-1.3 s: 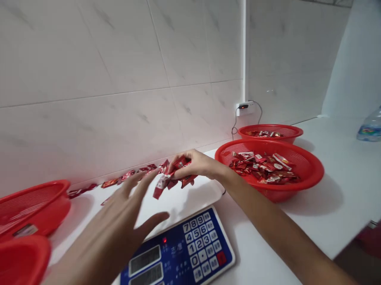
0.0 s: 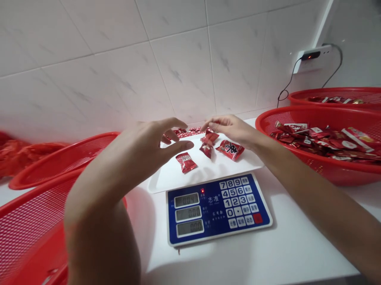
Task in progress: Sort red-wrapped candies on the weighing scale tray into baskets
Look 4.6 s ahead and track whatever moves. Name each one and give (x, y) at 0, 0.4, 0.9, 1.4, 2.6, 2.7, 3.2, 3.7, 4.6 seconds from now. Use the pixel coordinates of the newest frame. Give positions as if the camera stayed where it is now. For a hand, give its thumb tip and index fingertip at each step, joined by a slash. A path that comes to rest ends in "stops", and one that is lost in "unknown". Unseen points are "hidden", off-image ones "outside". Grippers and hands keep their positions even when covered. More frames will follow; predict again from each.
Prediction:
bunch of red-wrapped candies: (210, 149) (210, 149) (210, 149) (210, 149) (216, 151) (221, 150) (223, 147) (222, 151) (191, 153)
left hand: (192, 142)/(187, 132) (192, 143)/(187, 129) (195, 144)/(189, 131) (196, 145)/(190, 134) (207, 129)/(196, 127) (214, 129)/(197, 127) (238, 152)/(230, 140) (226, 152)/(224, 145) (193, 143)/(180, 136)
right hand: (206, 123)/(201, 130) (215, 102)/(207, 110) (210, 108)/(203, 115) (203, 119)/(197, 120) (233, 162)/(222, 139) (228, 163)/(220, 143) (227, 155)/(224, 145) (228, 134)/(223, 132) (213, 148)/(211, 151)

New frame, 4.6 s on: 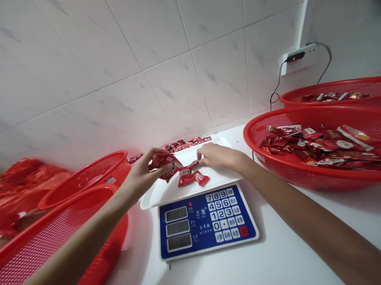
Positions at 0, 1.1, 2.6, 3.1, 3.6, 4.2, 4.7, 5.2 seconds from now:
bunch of red-wrapped candies: (177, 170) (180, 168) (186, 167) (191, 167) (181, 163) (184, 162) (175, 164) (179, 163)
left hand: (175, 162)/(167, 155) (177, 159)/(184, 162) (184, 159)/(183, 154) (200, 178)/(192, 157) (186, 162)/(180, 151) (198, 164)/(181, 161) (181, 168)/(177, 161) (190, 169)/(180, 163)
right hand: (201, 162)/(201, 164) (179, 155)/(183, 162) (202, 171)/(199, 165) (208, 167)/(204, 160) (211, 156)/(205, 150) (214, 152)/(207, 148) (212, 150)/(204, 146) (213, 150)/(204, 146)

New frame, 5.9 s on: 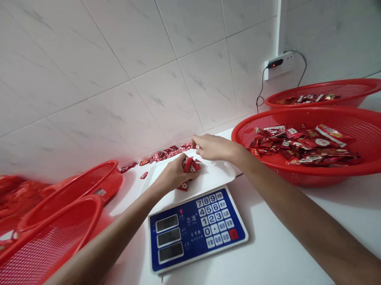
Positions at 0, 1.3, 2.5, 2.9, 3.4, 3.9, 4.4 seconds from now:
bunch of red-wrapped candies: (189, 167) (157, 177) hidden (71, 268) hidden hidden hidden
small red candy with yellow mark: hidden hidden hidden hidden hidden (175, 151) (146, 153)
handful of dark red candies: hidden hidden hidden hidden hidden (174, 140) (181, 144)
left hand: (200, 172)/(189, 166) (176, 171)/(166, 174) unknown
right hand: (201, 151)/(194, 150) (176, 175)/(169, 165) unknown

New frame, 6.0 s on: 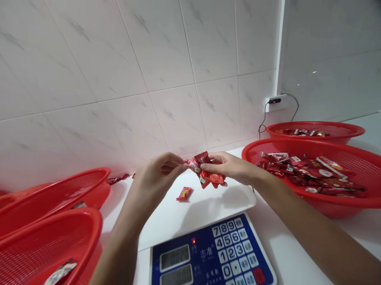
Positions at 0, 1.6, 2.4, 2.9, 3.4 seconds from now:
small orange-red candy: (217, 179) (200, 189) stops
handful of dark red candies: (202, 167) (266, 130) hidden hidden hidden
dark red candy with gold print: hidden hidden hidden (258, 150) (203, 158)
red candy with white label: hidden hidden hidden (266, 167) (218, 172)
right hand: (196, 165)/(194, 171) (267, 140)/(262, 140) (272, 166)/(277, 166) (260, 152)/(279, 153) (214, 156)/(215, 168)

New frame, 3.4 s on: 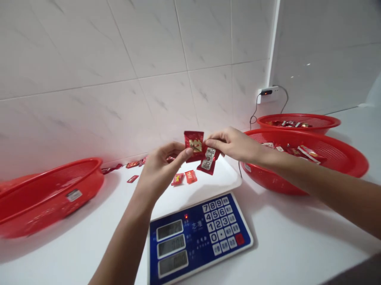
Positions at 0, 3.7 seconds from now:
dark red candy with gold print: (194, 146) (207, 174)
red candy with white label: (208, 159) (195, 190)
right hand: (204, 144)/(204, 155) (240, 141)/(235, 143)

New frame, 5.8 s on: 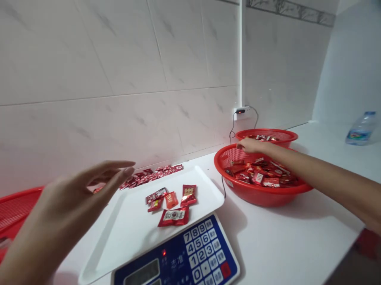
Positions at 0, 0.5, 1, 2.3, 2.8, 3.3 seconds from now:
oblong red candy: hidden hidden (194, 153) (137, 224) (137, 224) hidden
right hand: (239, 150)/(238, 150) (242, 173)/(241, 170) (192, 147)/(195, 146) (240, 180)/(234, 178) (226, 157)/(224, 150) (185, 208)/(183, 206)

